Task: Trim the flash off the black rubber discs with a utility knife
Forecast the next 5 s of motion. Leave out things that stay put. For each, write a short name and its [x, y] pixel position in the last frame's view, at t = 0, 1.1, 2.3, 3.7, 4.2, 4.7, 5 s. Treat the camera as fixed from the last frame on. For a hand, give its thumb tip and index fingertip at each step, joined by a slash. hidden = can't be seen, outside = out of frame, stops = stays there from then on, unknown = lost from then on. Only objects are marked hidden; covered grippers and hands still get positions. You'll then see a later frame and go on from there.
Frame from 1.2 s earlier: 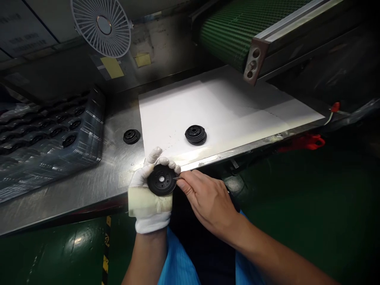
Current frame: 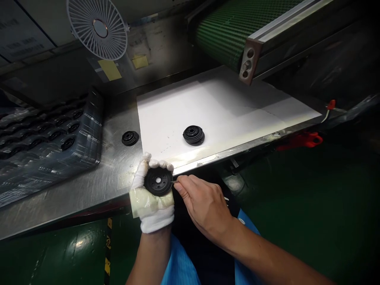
white utility knife: [177, 183] [173, 189] [174, 189] [211, 183] [229, 183] [233, 181] [226, 179]
black rubber disc: [159, 180] [160, 179] [161, 179] [160, 182] [164, 183] [169, 190] [167, 189]
left hand: [146, 161]/[147, 158] [151, 161]/[150, 155] [152, 162]/[149, 155] [148, 162]/[152, 154] [148, 166]/[157, 151] [166, 188]/[161, 156] [173, 188]/[159, 158]
right hand: [176, 186]/[180, 192] [173, 190]/[177, 196] [173, 189]/[177, 197] [201, 193]/[198, 174] [234, 166]/[226, 143] [191, 186]/[196, 187] [186, 183]/[188, 183]

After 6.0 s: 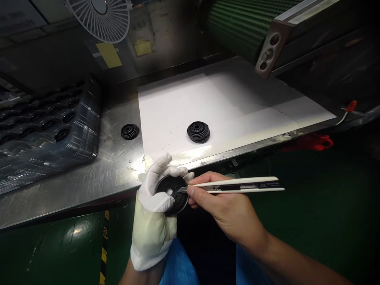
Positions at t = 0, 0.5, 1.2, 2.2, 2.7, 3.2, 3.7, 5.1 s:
white utility knife: [233, 186] [231, 185] [230, 170] [228, 186] [229, 186] [286, 181] [245, 162] [187, 183]
black rubber disc: [172, 194] [171, 193] [174, 191] [169, 194] [171, 193] [129, 159] [119, 141] [119, 141]
black rubber disc: [198, 130] [198, 130] [198, 130] [198, 130] [198, 130] [198, 130] [198, 130] [169, 181]
left hand: [178, 192]/[170, 158] [178, 195]/[170, 157] [181, 186]/[174, 166] [184, 188]/[175, 187] [182, 189]/[180, 183] [130, 160]/[134, 147] [176, 129]/[178, 116] [162, 160]/[163, 152]
right hand: [189, 185]/[189, 188] [189, 183]/[190, 185] [200, 173]/[199, 169] [194, 185]/[195, 184] [193, 196]/[196, 192] [232, 158]/[224, 154] [249, 162]/[241, 136] [189, 186]/[189, 190]

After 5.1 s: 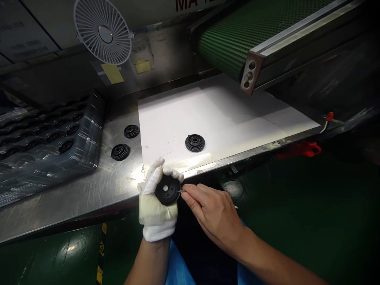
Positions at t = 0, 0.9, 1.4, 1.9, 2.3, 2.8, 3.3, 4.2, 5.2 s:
right hand: [185, 194]/[186, 198] [182, 193]/[182, 196] [180, 195]/[179, 200] [179, 198]/[180, 203] [181, 198]/[180, 200] [183, 193]/[182, 197] [184, 193]/[184, 197] [179, 198]/[178, 200] [185, 194]/[182, 196]

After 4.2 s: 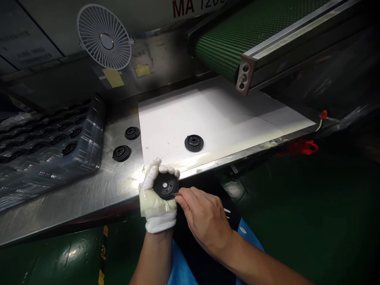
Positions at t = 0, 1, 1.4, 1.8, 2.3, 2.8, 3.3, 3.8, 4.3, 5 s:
white utility knife: [178, 195] [183, 191] [178, 196] [182, 192] [177, 201] [211, 186] [222, 195] [227, 173] [245, 173] [185, 187]
black rubber disc: [166, 185] [168, 187] [166, 185] [166, 187] [164, 185] [161, 186] [156, 188] [136, 162] [122, 145] [122, 145]
black rubber disc: [194, 142] [194, 142] [194, 142] [194, 142] [194, 142] [194, 142] [194, 142] [194, 142] [184, 159] [168, 188]
left hand: [158, 168]/[157, 162] [159, 172]/[162, 158] [157, 169]/[153, 163] [157, 172]/[158, 162] [154, 167]/[155, 161] [145, 169]/[151, 158] [140, 170]/[149, 159] [134, 153]/[136, 147] [216, 144]/[212, 135] [160, 171]/[164, 162]
right hand: [178, 196]/[179, 199] [184, 192]/[182, 195] [179, 197]/[177, 197] [185, 193]/[182, 193] [178, 201]/[176, 205] [204, 186]/[206, 190] [206, 195]/[215, 203] [227, 176]/[216, 165] [245, 159]/[235, 153] [186, 189]/[184, 192]

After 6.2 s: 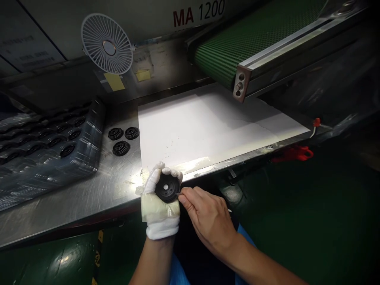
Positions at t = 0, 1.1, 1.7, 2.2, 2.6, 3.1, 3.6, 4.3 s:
left hand: [159, 170]/[159, 166] [160, 173]/[164, 161] [161, 172]/[165, 160] [157, 170]/[156, 162] [160, 170]/[165, 162] [155, 169]/[156, 167] stops
right hand: [182, 194]/[185, 200] [181, 197]/[184, 204] [180, 198]/[183, 204] [177, 200]/[180, 205] [185, 190]/[184, 190] [180, 195]/[180, 199] [181, 194]/[180, 199] [179, 197]/[179, 200]

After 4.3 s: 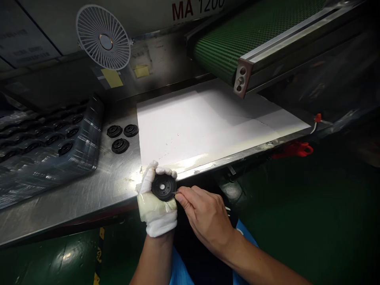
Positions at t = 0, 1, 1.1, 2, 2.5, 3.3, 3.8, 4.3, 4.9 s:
white utility knife: [178, 192] [181, 189] [178, 192] [177, 197] [180, 192] [178, 194] [179, 190] [200, 196] [210, 180]
black rubber disc: [163, 187] [166, 185] [164, 185] [165, 186] [163, 189] [164, 187] [164, 188] [161, 188] [173, 189]
left hand: [153, 169]/[154, 165] [156, 171]/[162, 159] [156, 168]/[158, 162] [156, 170]/[158, 161] [155, 170]/[156, 165] [155, 169]/[156, 164] [155, 170]/[154, 165] [150, 172]/[150, 164] [166, 172]/[166, 162]
right hand: [179, 194]/[179, 197] [182, 191]/[181, 193] [181, 192]/[179, 194] [178, 197]/[179, 202] [182, 192]/[180, 191] [182, 194]/[179, 194] [181, 192]/[179, 190] [187, 197]/[190, 199] [198, 175]/[201, 188]

